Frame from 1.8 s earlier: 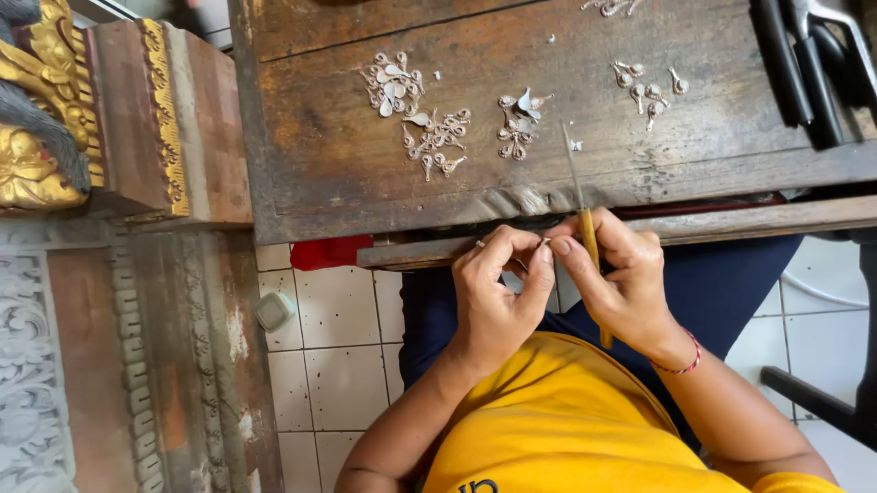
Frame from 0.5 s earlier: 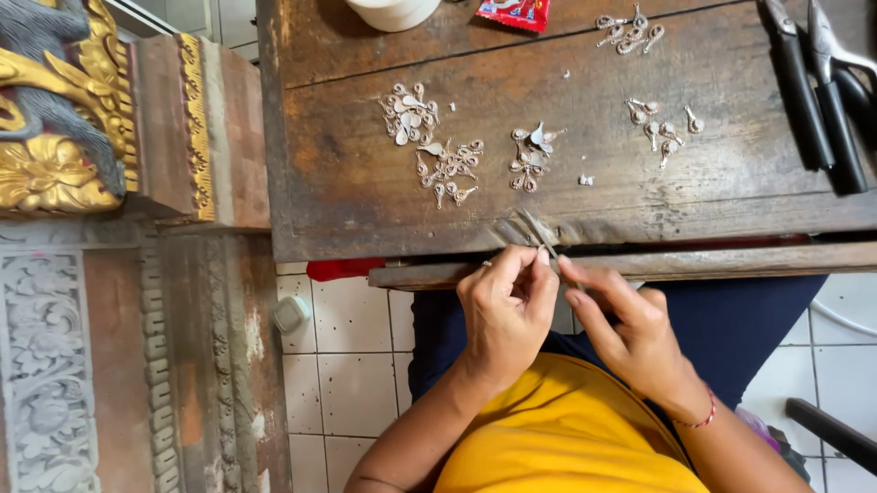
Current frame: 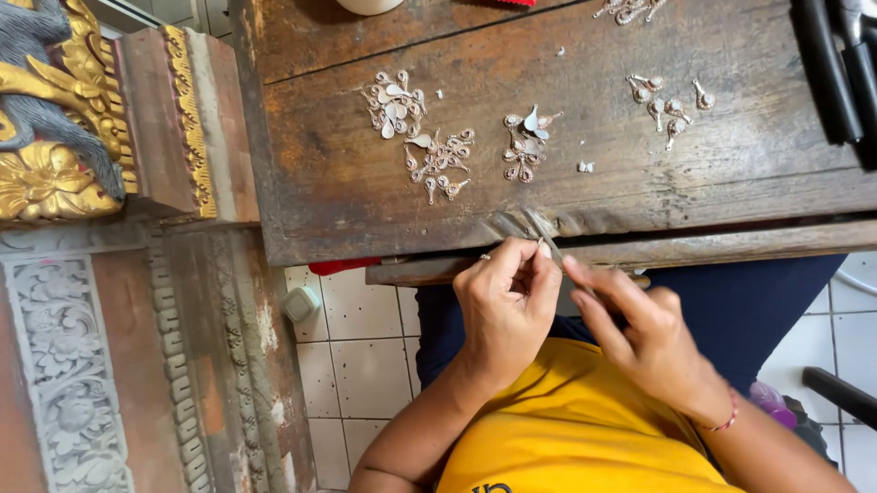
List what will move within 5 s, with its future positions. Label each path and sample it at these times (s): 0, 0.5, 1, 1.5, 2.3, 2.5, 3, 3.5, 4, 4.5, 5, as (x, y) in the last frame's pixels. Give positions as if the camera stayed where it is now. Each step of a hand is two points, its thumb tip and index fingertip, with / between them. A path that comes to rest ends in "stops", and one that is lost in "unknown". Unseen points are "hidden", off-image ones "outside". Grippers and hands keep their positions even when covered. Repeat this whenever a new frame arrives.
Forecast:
needle file with yellow wooden handle: (573, 277) (601, 300) (595, 306) (568, 282) (570, 271) (595, 252) (594, 249) (585, 287) (574, 306) (561, 274) (574, 264)
small silver teardrop jewelry piece: (541, 241) (544, 239) (543, 240) (540, 243) (542, 245) (544, 249) (547, 266) (533, 240) stops
left hand: (543, 253)/(536, 275) (540, 246)/(546, 266) (537, 247)/(542, 262) (535, 248)/(540, 270) (533, 252)/(525, 272) (538, 260)/(526, 277) (549, 272)/(548, 270) (539, 249)/(542, 252) (536, 247)/(543, 255) (531, 247)/(536, 258) (530, 250)/(534, 263)
right hand: (578, 306)/(567, 266) (610, 312)/(593, 281) (604, 318)/(586, 290) (574, 299)/(559, 268) (579, 299)/(564, 261) (582, 286)/(584, 223) (569, 259)/(557, 258) (585, 300)/(581, 261) (579, 315)/(569, 284) (560, 287)/(552, 259) (575, 279)/(554, 251)

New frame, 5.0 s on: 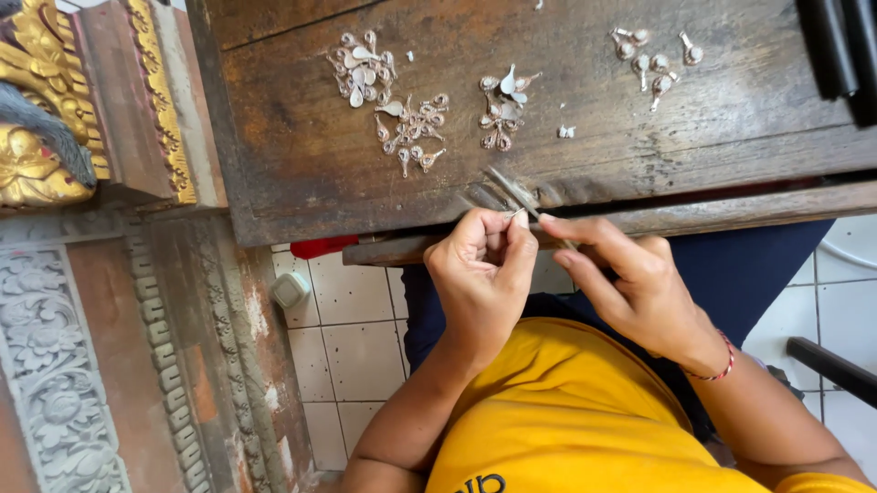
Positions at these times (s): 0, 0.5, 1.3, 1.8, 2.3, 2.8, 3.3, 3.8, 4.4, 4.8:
needle file with yellow wooden handle: (559, 236) (547, 232) (595, 235) (592, 272) (565, 265) (583, 286) (583, 266) (582, 271) (555, 256) (559, 263)
right hand: (560, 251)/(538, 222) (584, 278)/(568, 249) (593, 255)/(583, 214) (586, 292)/(579, 253) (568, 292)/(553, 250) (585, 318)/(567, 271) (591, 281)/(574, 252) (571, 285)/(554, 250) (561, 282)/(548, 244) (565, 288)/(553, 247)

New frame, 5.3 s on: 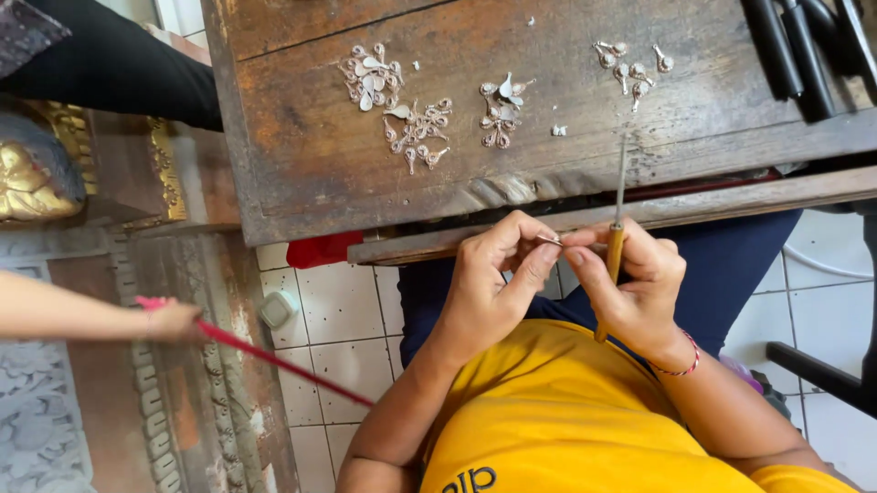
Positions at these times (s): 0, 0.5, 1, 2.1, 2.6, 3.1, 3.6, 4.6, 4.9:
needle file with yellow wooden handle: (615, 238) (620, 244) (607, 249) (583, 265) (589, 251) (575, 253) (552, 233) (553, 224) (584, 262)
small silver teardrop jewelry piece: (554, 241) (560, 231) (543, 225) (521, 203) stops
left hand: (553, 249)/(555, 250) (556, 247)/(558, 229) (543, 233)/(534, 231) (523, 210)/(522, 216) (522, 212)/(519, 211) (522, 215)/(519, 208) (517, 206)/(516, 223) stops
right hand: (571, 246)/(569, 239) (571, 241)/(571, 236) (577, 260)/(577, 219) (580, 288)/(566, 249) (590, 274)/(577, 231) (571, 272)/(561, 236) (563, 254)/(546, 225) (569, 237)/(543, 210) (592, 290)/(575, 249)

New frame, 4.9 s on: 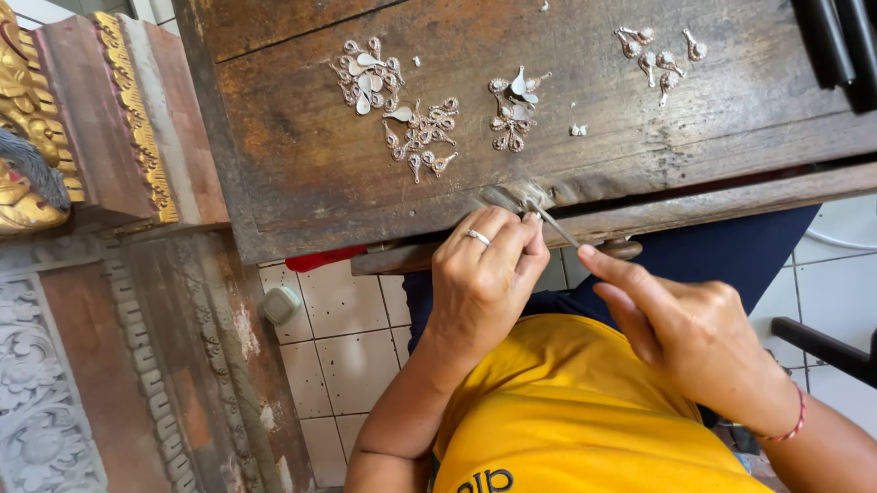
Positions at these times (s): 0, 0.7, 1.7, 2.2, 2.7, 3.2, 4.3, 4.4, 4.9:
needle file with yellow wooden handle: (599, 268) (632, 269) (587, 264) (636, 227) (622, 238) (619, 222) (595, 252) (597, 251) (609, 269)
small silver teardrop jewelry piece: (534, 215) (541, 237) (528, 213) (565, 257) (567, 265) (535, 217) stops
left hand: (533, 218)/(527, 243) (536, 251)/(537, 253) (521, 220)/(528, 239) (562, 267)/(559, 275) (565, 282)/(563, 263) (537, 226)/(531, 227) (545, 222)/(543, 212) (541, 225)/(541, 212) (537, 224)/(537, 218)
right hand: (607, 297)/(588, 256) (634, 286)/(618, 231) (592, 297)/(572, 255) (599, 245)/(593, 215) (583, 252)/(576, 252) (620, 243)/(612, 193) (591, 275)/(586, 233) (593, 275)/(589, 235) (612, 298)/(600, 253)

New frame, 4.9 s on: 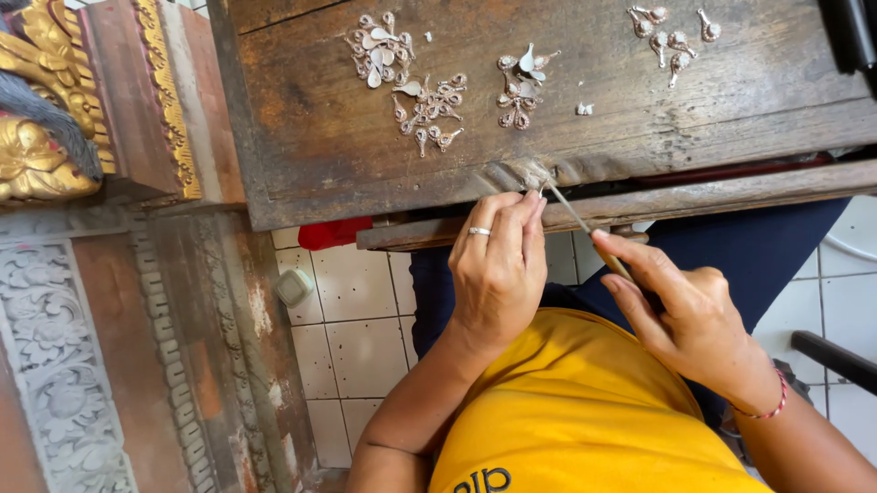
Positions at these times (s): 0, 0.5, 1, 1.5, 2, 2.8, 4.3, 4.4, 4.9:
needle file with yellow wooden handle: (610, 257) (575, 213) (574, 207) (570, 214) (655, 199) (599, 235) (607, 215) (607, 249) (627, 191)
small silver teardrop jewelry piece: (539, 192) (539, 191) (540, 189) (539, 190) (567, 223) (538, 198) stops
left hand: (537, 205)/(537, 199) (536, 202)/(538, 207) (537, 199)/(539, 216) (537, 197)/(539, 221) (559, 236)/(562, 233) (530, 205)/(538, 207) (531, 205)/(536, 221) (532, 204)/(538, 216) (531, 202)/(532, 210)
right hand: (611, 287)/(601, 240) (589, 237)/(572, 205) (589, 238)/(570, 198) (593, 241)/(563, 208) (613, 219)/(609, 203) (593, 239)/(589, 204) (610, 249)/(601, 210) (618, 274)/(600, 239) (623, 207)/(627, 157)

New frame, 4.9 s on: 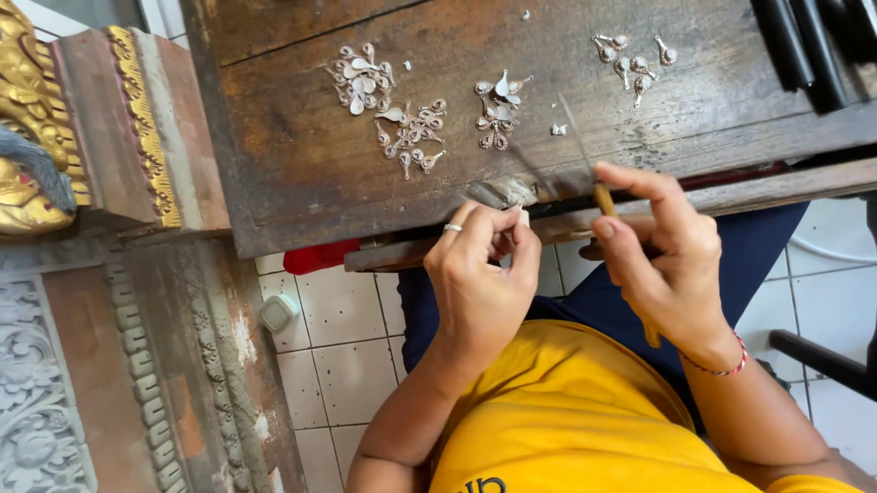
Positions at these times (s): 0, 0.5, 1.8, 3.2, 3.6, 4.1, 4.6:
needle file with yellow wooden handle: (606, 205) (614, 217) (577, 247) (570, 236) (562, 233) (547, 228) (594, 210)
small silver teardrop jewelry piece: (522, 212) (560, 242) (519, 216) (524, 212) (524, 213) (523, 213) (531, 235)
left hand: (515, 219)/(517, 227) (550, 262)/(553, 255) (518, 221)/(511, 220) (517, 219)/(522, 217) (517, 219)/(525, 218) (514, 219)/(523, 218) (527, 249)/(522, 245)
right hand: (603, 220)/(603, 173) (577, 240)/(564, 229) (568, 268)/(572, 216) (572, 253)/(552, 217) (569, 258)/(548, 221) (562, 257)/(536, 223) (566, 227)/(558, 220)

